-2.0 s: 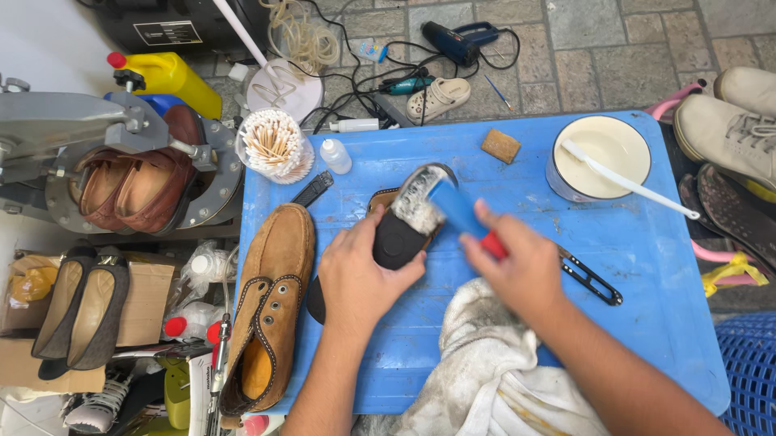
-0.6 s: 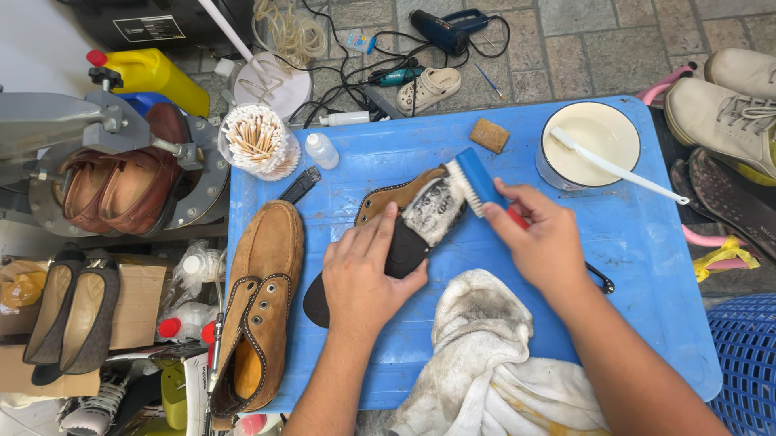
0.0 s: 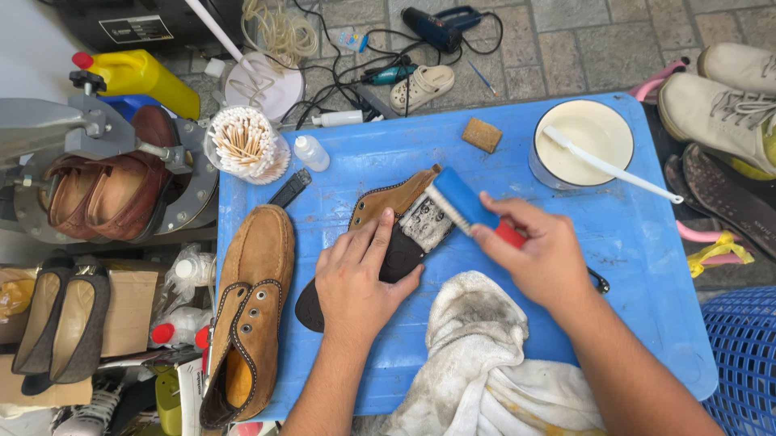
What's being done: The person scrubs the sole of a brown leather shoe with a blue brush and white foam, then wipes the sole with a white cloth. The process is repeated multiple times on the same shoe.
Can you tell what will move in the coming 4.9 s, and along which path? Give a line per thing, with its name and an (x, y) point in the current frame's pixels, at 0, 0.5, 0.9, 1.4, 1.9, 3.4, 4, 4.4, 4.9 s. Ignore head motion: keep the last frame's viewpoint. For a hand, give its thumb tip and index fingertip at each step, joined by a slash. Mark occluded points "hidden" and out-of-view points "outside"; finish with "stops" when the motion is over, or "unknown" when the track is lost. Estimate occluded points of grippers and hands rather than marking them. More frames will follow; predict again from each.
blue brush with red handle: (473, 207) (476, 210) (474, 187) (477, 191) (474, 192) (450, 218) (461, 214) (446, 222) (460, 206)
left hand: (416, 272)/(388, 209) (418, 273)/(388, 208) (416, 269)/(382, 202) (414, 268)/(382, 203) (413, 272)/(383, 207) (415, 271)/(374, 208) stops
right hand: (479, 234)/(484, 207) (478, 239)/(489, 203) (487, 210)/(489, 191) (494, 213)/(494, 194) (491, 212)/(486, 194) (452, 242)/(465, 208) (461, 243)/(466, 206) (451, 252)/(460, 212) (459, 231)/(474, 196)

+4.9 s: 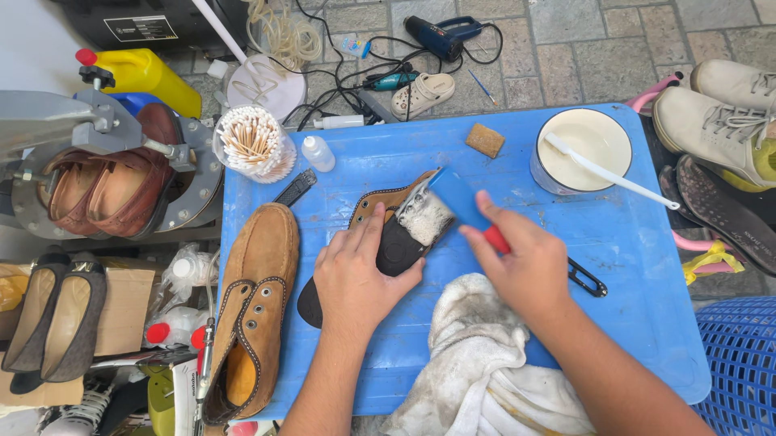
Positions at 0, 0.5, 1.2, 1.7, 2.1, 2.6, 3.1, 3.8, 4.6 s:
blue brush with red handle: (467, 207) (437, 238) (455, 231) (460, 214) (436, 237) (465, 207) (448, 216) (467, 201) (438, 226)
right hand: (465, 232)/(482, 197) (442, 268)/(451, 231) (458, 259)/(474, 220) (459, 245)/(476, 207) (443, 268)/(451, 231) (462, 232)/(480, 199) (447, 243)/(463, 204) (463, 227)/(483, 190) (442, 252)/(451, 217)

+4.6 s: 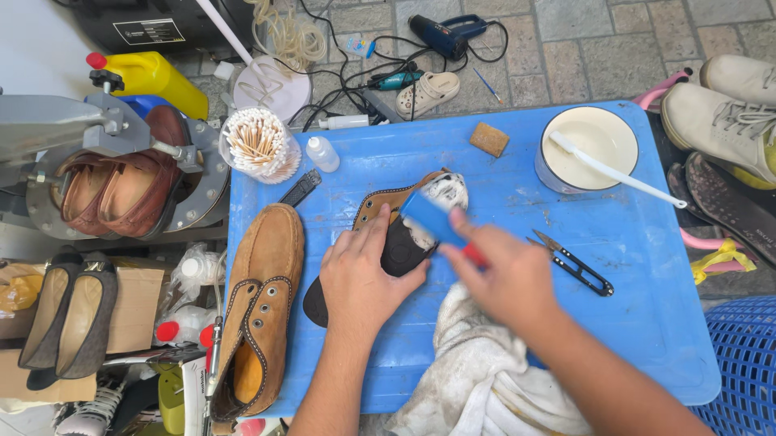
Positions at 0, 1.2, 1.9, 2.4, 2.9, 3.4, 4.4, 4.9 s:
blue brush with red handle: (440, 226) (443, 234) (471, 208) (438, 237) (463, 213) (462, 214) (443, 227) (440, 231)
right hand: (445, 253)/(454, 217) (446, 263)/(457, 227) (471, 235)/(487, 203) (442, 266)/(450, 227) (458, 239)/(476, 205) (460, 241)/(476, 202) (447, 255)/(459, 220) (441, 260)/(455, 223)

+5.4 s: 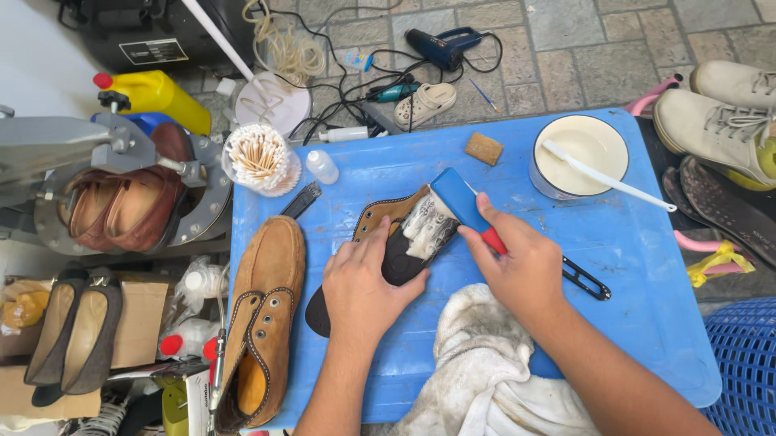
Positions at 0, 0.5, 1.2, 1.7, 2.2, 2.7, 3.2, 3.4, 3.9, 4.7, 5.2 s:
blue brush with red handle: (468, 208) (447, 228) (462, 214) (481, 207) (444, 202) (439, 199) (417, 228) (432, 257) (425, 264) (421, 234) (514, 227)
right hand: (463, 232)/(482, 200) (447, 255)/(460, 218) (456, 238)/(472, 205) (474, 229)/(490, 197) (451, 229)/(461, 190) (451, 223)/(464, 188) (439, 245)/(450, 209) (455, 273)/(466, 232) (454, 280)/(463, 239) (443, 249)/(455, 212) (521, 247)/(535, 211)

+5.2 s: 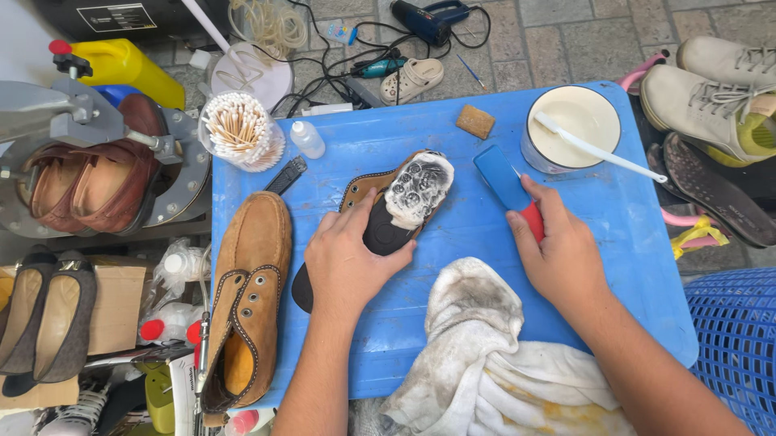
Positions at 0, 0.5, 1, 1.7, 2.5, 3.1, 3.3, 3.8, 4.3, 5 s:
blue brush with red handle: (509, 189) (501, 228) (506, 237) stops
stained white cloth: (485, 357) (485, 357) (497, 367) (490, 321) (481, 326) (484, 332) (484, 328) (477, 314) (485, 322) (484, 340)
left hand: (411, 248)/(373, 191) (411, 258)/(374, 203) (411, 259)/(375, 204) (408, 262)/(373, 206) (399, 263)/(379, 209) (407, 263)/(379, 199) (408, 265)/(377, 199) (417, 269)/(384, 207) (412, 269)/(383, 207) (409, 271)/(380, 205)
right hand: (511, 219)/(525, 183) (513, 252)/(520, 211) (493, 304)/(518, 309) (440, 224)/(438, 221) (424, 259)/(389, 228) (429, 268)/(410, 245) (447, 252)/(441, 233) (446, 211)/(434, 192) (468, 222)/(465, 182) (429, 269)/(424, 257)

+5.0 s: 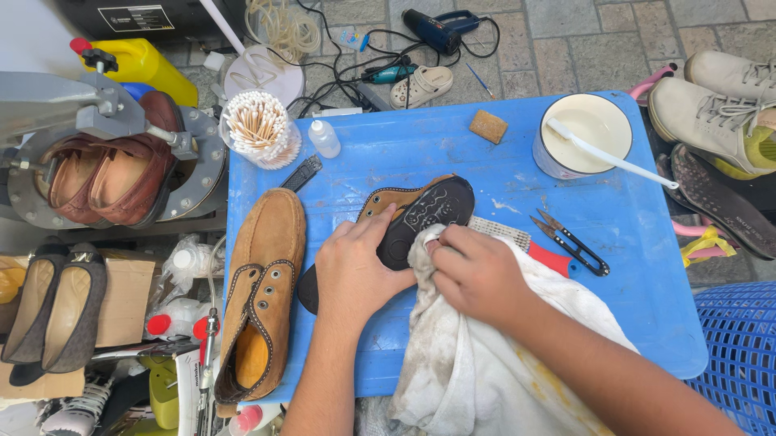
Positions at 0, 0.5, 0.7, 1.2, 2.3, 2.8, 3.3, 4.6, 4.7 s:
left hand: (420, 270)/(393, 205) (416, 257)/(385, 206) (416, 257)/(384, 207) (412, 259)/(383, 197) (405, 283)/(399, 213) (418, 281)/(404, 216) (408, 283)/(402, 218) (404, 284)/(396, 204) (404, 288)/(397, 205)
right hand: (440, 269)/(436, 256) (480, 222)/(485, 197) (446, 235)/(468, 205) (432, 249)/(438, 235) (414, 257)/(403, 232) (443, 208)/(445, 192) (419, 242)/(416, 220) (472, 197)/(476, 187) (476, 196)/(479, 189)

